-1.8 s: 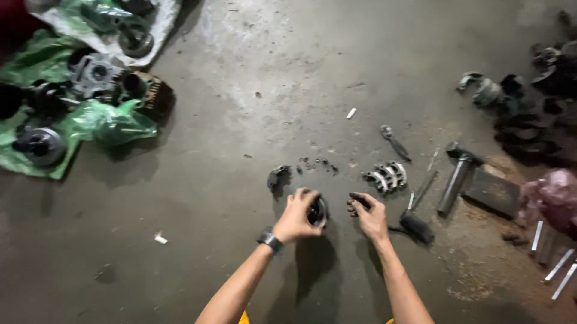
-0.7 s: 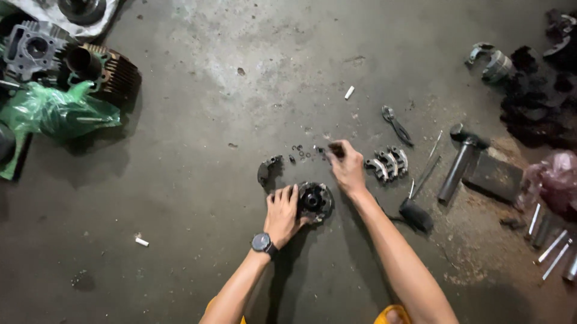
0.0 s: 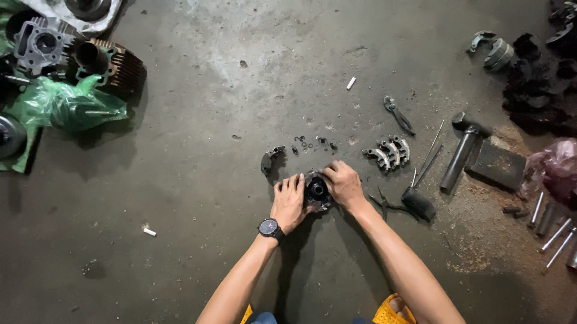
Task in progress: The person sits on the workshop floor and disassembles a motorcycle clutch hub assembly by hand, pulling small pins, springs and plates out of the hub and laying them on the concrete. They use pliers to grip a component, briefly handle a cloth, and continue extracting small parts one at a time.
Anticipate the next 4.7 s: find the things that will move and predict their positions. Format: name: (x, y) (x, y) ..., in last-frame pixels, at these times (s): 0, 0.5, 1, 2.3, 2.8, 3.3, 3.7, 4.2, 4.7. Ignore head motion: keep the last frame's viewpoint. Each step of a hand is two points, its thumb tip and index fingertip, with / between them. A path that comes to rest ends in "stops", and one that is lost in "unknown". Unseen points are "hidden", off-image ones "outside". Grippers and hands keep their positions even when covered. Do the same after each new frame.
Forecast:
left hand: (313, 209)/(301, 175) (315, 209)/(300, 174) (314, 209)/(301, 174) (317, 212)/(301, 174) (317, 210)/(304, 172) (285, 197)/(287, 181) (293, 144)/(294, 140) (292, 137)/(294, 132) (307, 164)/(307, 158)
right hand: (320, 176)/(322, 171) (314, 145)/(315, 142) (339, 182)/(340, 178) (325, 162)/(326, 156) (306, 146)/(311, 141) (314, 197)/(307, 191) (309, 198)/(306, 191) (364, 140)/(368, 130) (390, 118)/(402, 111)

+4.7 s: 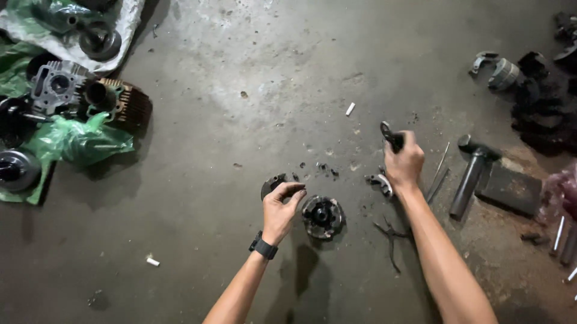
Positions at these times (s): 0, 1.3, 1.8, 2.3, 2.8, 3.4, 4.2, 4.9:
slip-joint metal pliers: (392, 138) hidden hidden (361, 200) stops
right hand: (388, 143)/(400, 136) outside unknown

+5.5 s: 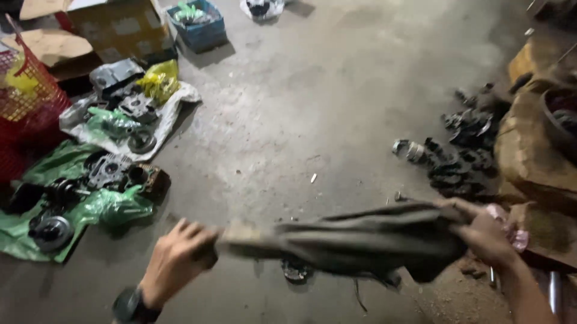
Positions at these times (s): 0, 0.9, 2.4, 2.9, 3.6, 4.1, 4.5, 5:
slip-joint metal pliers: (321, 241) (321, 241) (321, 241) (319, 236) (326, 237) (300, 241) (290, 255) (292, 256)
dark grey cloth rag: (347, 241) outside outside outside stops
left hand: (210, 255)/(212, 234) (239, 303)/(240, 293) outside (265, 212)/(265, 209) (280, 218)/(279, 213) (275, 244)/(277, 240) (280, 250)/(279, 247) (283, 250)/(280, 245)
right hand: (444, 227)/(437, 213) outside outside (323, 243)/(328, 239) (327, 239)/(322, 239) (302, 251)/(299, 254) (289, 261)/(292, 271) (293, 260)/(297, 269)

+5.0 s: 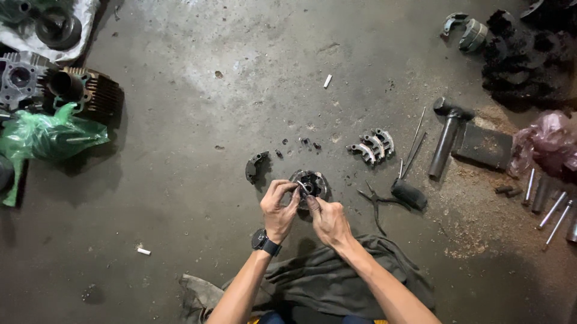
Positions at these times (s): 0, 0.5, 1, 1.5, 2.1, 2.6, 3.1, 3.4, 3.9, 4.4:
slip-joint metal pliers: (307, 193) (307, 191) (323, 186) (323, 185) (329, 200) (329, 191) (330, 188) (329, 184) (330, 180) (326, 176)
left hand: (297, 189)/(293, 184) (297, 189)/(294, 183) (297, 188)/(299, 187) (302, 189)/(303, 189) (307, 167)/(305, 166) (306, 176)/(306, 168) stops
right hand: (309, 199)/(313, 205) (309, 198)/(313, 206) (318, 190)/(313, 195) (314, 193)/(311, 195) (330, 205)/(324, 213) (329, 184)/(326, 192) (325, 175)/(325, 188) (323, 171)/(326, 182) stops

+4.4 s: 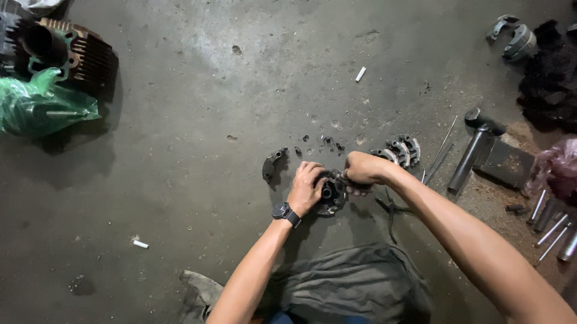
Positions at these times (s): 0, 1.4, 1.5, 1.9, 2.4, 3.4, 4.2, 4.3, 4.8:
slip-joint metal pliers: (346, 182) (357, 175) (355, 174) (368, 174) (388, 173) (338, 184) (351, 182) (352, 175) (356, 176)
left hand: (326, 180)/(326, 172) (305, 166)/(309, 150) (297, 144)/(301, 137) (297, 133)/(299, 131) (321, 159)/(321, 150) (332, 184)/(329, 178) (311, 201)/(307, 196) (311, 207)/(306, 203) (323, 167)/(320, 165)
right hand: (344, 176)/(351, 188) (361, 182)/(364, 185) (360, 179)/(362, 182) (355, 178)/(356, 180) (378, 179)/(371, 173) (341, 191)/(340, 196) (350, 190)/(349, 194) (353, 185)/(355, 187) (353, 185)/(355, 186)

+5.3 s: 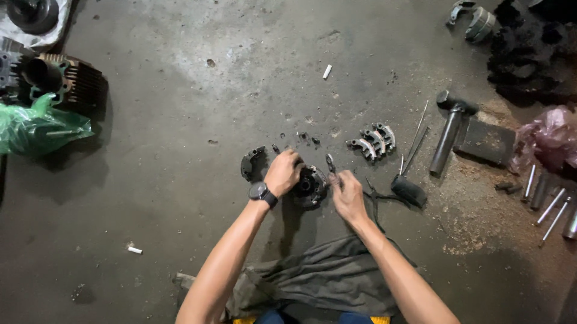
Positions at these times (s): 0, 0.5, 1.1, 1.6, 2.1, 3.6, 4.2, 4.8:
slip-joint metal pliers: (333, 168) (324, 188) (321, 179) (321, 176) (318, 171) (324, 178) stops
right hand: (331, 177)/(333, 180) (319, 176)/(317, 185) (317, 170)/(319, 181) (316, 167)/(322, 171) (320, 169)/(332, 176) (321, 170)/(326, 176) (317, 170)/(321, 182) (317, 173)/(324, 183)

